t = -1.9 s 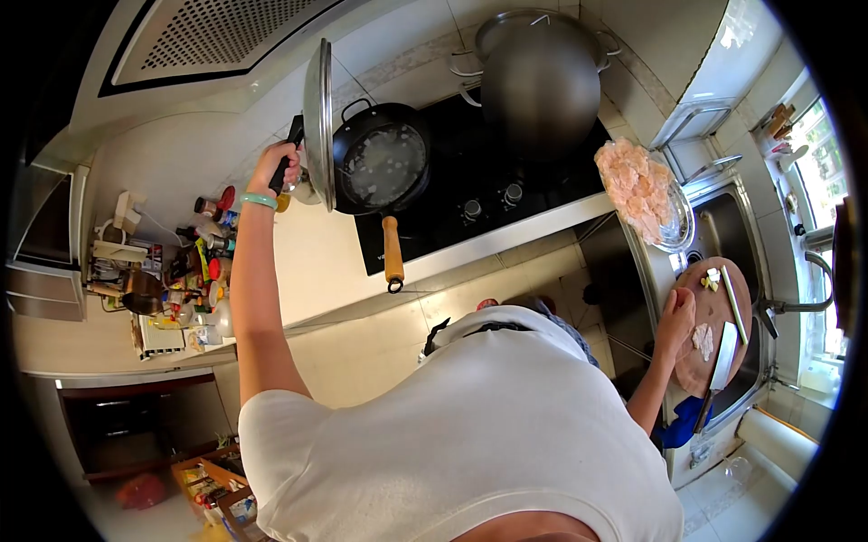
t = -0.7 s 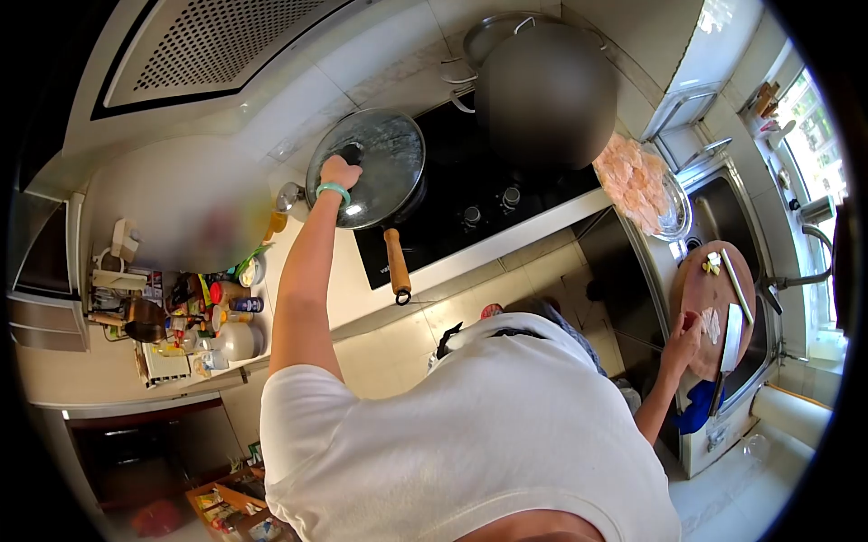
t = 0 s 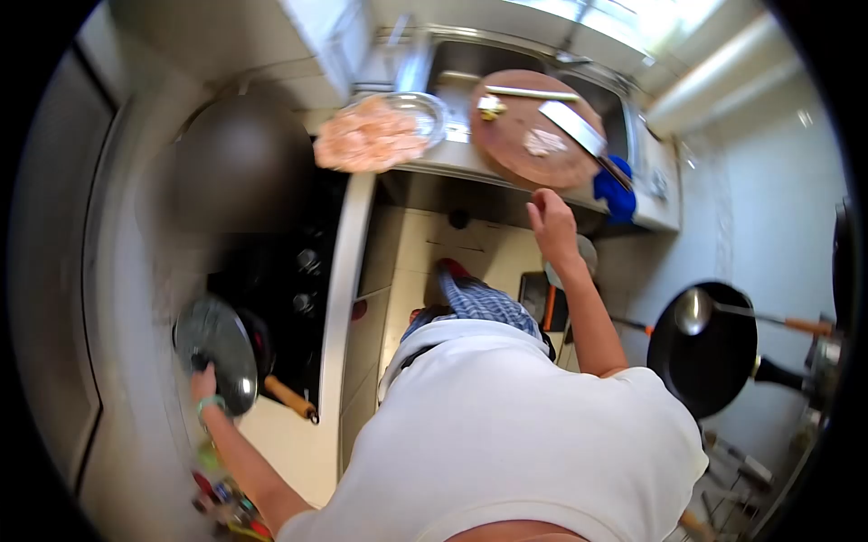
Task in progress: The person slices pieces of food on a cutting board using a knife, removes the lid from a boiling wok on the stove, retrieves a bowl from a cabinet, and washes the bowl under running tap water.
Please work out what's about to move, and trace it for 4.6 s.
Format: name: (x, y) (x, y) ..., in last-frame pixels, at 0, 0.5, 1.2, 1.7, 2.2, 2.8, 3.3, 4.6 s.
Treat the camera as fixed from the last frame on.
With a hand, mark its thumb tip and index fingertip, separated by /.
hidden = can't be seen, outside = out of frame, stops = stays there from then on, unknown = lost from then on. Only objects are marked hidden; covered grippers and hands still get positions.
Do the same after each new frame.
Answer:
glass wok lid with black handle: (216, 355) (214, 334) stops
steel cleaver with dark handle: (580, 134) (580, 134) (579, 124) (578, 125) (577, 129) (573, 119) (569, 114) hidden
pair of thin raw meat slices: (544, 142) (544, 142) (545, 141) (552, 137) (556, 140) (380, 116) (333, 121) hidden
left hand: (211, 360)/(204, 372) (356, 182)/(354, 178) (529, 138)/(524, 135) (544, 128)/(540, 125) (550, 131)/(545, 130) (382, 118)/(379, 114) (333, 128)/(328, 120) (388, 125)/(388, 128)
right hand: (531, 201)/(538, 194) (590, 172)/(595, 168) (578, 137)/(581, 131) (593, 138)/(594, 133) (597, 145)/(599, 140) (585, 134)/(587, 130) (566, 129)/(568, 123) unknown

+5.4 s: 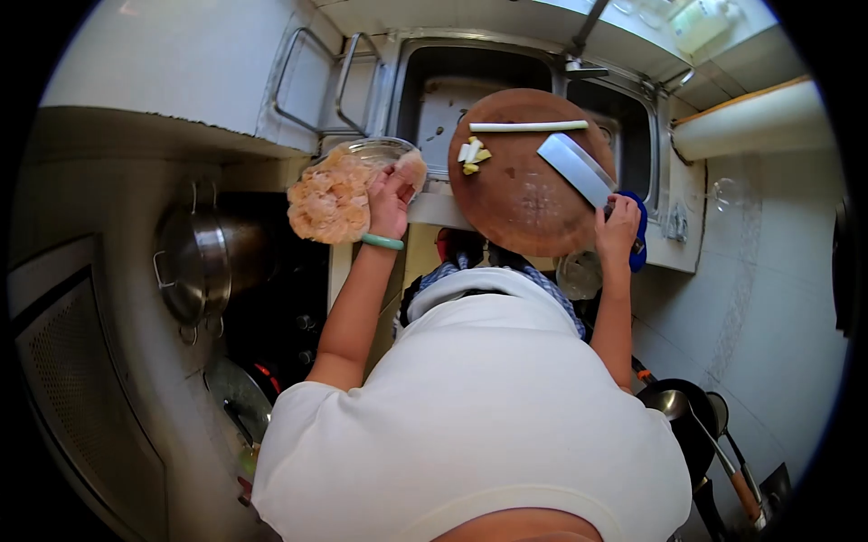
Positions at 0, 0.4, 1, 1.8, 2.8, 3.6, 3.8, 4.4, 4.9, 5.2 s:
steel cleaver with dark handle: (580, 175) (584, 175) (592, 184) (532, 217) (538, 227) (591, 224) (589, 227) (586, 227) (579, 211) (569, 210)
rectangular raw meat slice: (410, 168) (560, 188) (527, 194) (528, 198) (530, 197) (522, 195) (527, 197) (535, 197) (482, 192) (323, 188)
left hand: (402, 163)/(401, 159) (557, 179)/(554, 174) (513, 185)/(512, 177) (506, 204)/(510, 192) (510, 209)/(517, 199) (506, 185)/(507, 177) (508, 190)/(506, 182) (531, 192)/(531, 183) (475, 190)/(474, 185) (325, 188)/(324, 180)
right hand: (600, 205)/(612, 195) (599, 217)/(614, 200) (592, 222)/(601, 229) (544, 258)/(554, 262) (550, 269)/(558, 271) (589, 266)/(591, 279) (587, 269)/(591, 283) (584, 265)/(591, 276) (580, 252)/(587, 264) (572, 250)/(579, 260)

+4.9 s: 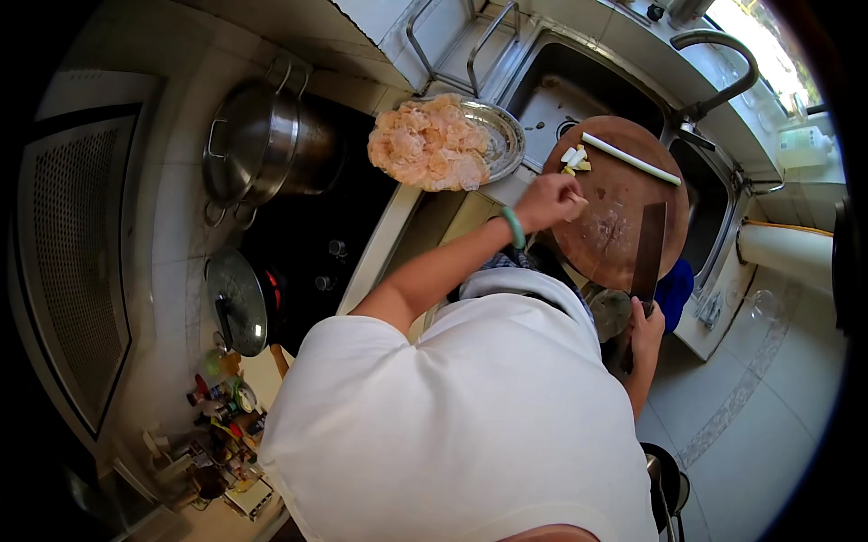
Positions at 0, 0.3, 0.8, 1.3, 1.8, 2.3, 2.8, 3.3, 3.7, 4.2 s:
steel cleaver with dark handle: (650, 257) (642, 252) (637, 251) (636, 250) (635, 250) (636, 253) (649, 267) (626, 261) (623, 229) (621, 267)
rectangular raw meat slice: (576, 199) (421, 126) hidden hidden hidden hidden hidden hidden hidden hidden
rounded raw meat slice: hidden hidden hidden (448, 148) (447, 130) (483, 136) (627, 243) stops
left hand: (572, 194)/(572, 189) (423, 127)/(425, 119) (471, 189)/(473, 176) (451, 141)/(449, 143) (439, 116)/(442, 119) (487, 127)/(484, 126) (608, 238)/(614, 240) (606, 251)/(619, 246) (606, 252)/(618, 247) (602, 241)/(606, 238)
right hand: (635, 294)/(636, 307) (629, 288)/(630, 301) (625, 288)/(625, 299) (625, 287)/(626, 302) (625, 289)/(626, 300) (624, 292)/(626, 300) (632, 305)/(629, 313) (619, 305)/(624, 311) (618, 270)/(623, 277) (614, 314)/(618, 321)

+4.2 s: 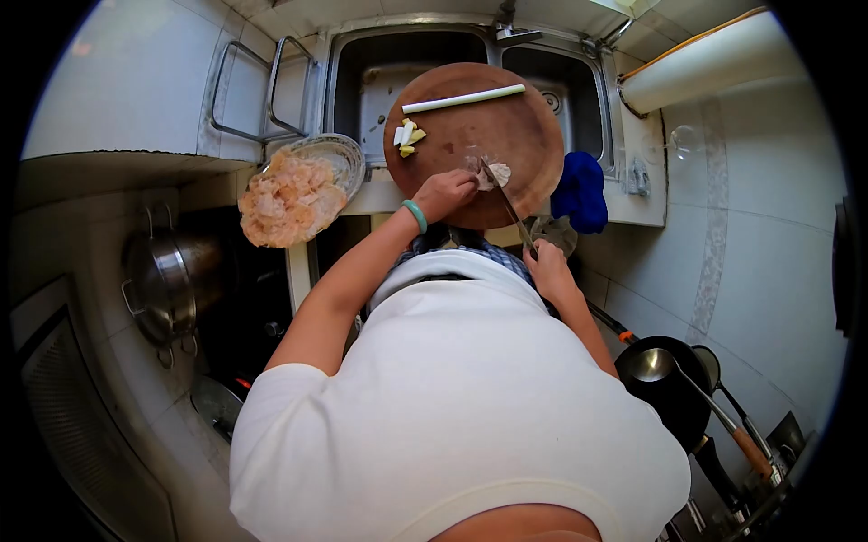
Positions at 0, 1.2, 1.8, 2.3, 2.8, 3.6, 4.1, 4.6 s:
steel cleaver with dark handle: (505, 201) (553, 150) (536, 149) (520, 143) (525, 145) (524, 144) (524, 144) (532, 147)
rounded raw meat slice: (495, 175) (494, 181) (492, 176) (255, 198) hidden hidden hidden hidden
triangular raw meat slice: hidden hidden hidden hidden hidden hidden (265, 171) (266, 154)
left hand: (472, 190)/(473, 185) (483, 169)/(482, 162) (478, 175)/(479, 169) (262, 198)/(259, 190) (269, 157)/(265, 152) (269, 157)/(269, 154) (263, 167)/(264, 164) (259, 145)/(262, 142)
right hand: (524, 247)/(534, 250) (560, 187)/(574, 190) (533, 192)/(548, 187) (517, 188)/(533, 179) stops

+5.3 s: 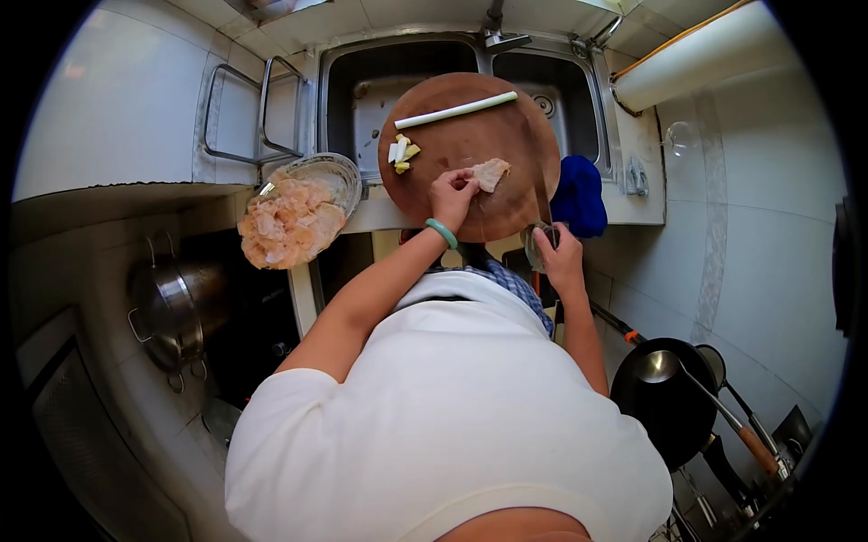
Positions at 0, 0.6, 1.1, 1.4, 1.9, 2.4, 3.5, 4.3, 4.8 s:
glass wok lid with black handle: (220, 423) (220, 423) (220, 423) (220, 423) (220, 423) (220, 423) (220, 423) (244, 430) (224, 456)
steel cleaver with dark handle: (538, 186) (495, 202) (467, 171) (482, 188) (468, 164) (473, 172) (528, 140) (528, 156) (528, 156)
triangular raw meat slice: (490, 173) (483, 171) (482, 170) (482, 169) (484, 170) (486, 172) (458, 188) stops
left hand: (472, 176)/(467, 168) (467, 196)/(476, 187) (467, 197)/(473, 190) (465, 194)/(468, 189) (469, 192)/(471, 184) (464, 202)/(465, 197) (423, 202)/(419, 198) (243, 444)/(246, 447) (237, 483)/(242, 488)
right hand: (533, 226)/(542, 230) (514, 242)/(528, 246) (489, 210)/(502, 213) (502, 225)/(512, 229) (488, 206)/(503, 211) (494, 216)/(504, 224) (512, 186)/(533, 175) (369, 280)/(395, 262) (383, 316)/(399, 310)

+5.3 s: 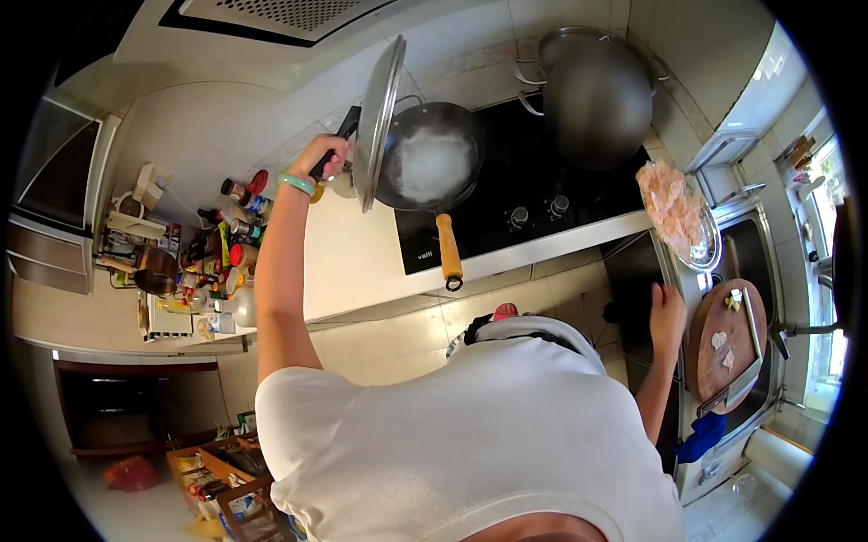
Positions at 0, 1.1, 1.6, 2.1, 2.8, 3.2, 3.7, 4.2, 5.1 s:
glass wok lid with black handle: (378, 123) (627, 125) (816, 198) (809, 160) (803, 149) (787, 144) (770, 150) (751, 162) (737, 171)
left hand: (345, 146)/(340, 147) (581, 148)/(576, 126) (797, 207)/(798, 191) (809, 201)/(800, 187) (806, 189)/(800, 176) (787, 190)/(791, 171) (758, 203)/(756, 203) (743, 207)/(739, 214) (742, 218)/(738, 221)
right hand: (657, 282)/(663, 287) (773, 250)/(778, 230) unknown

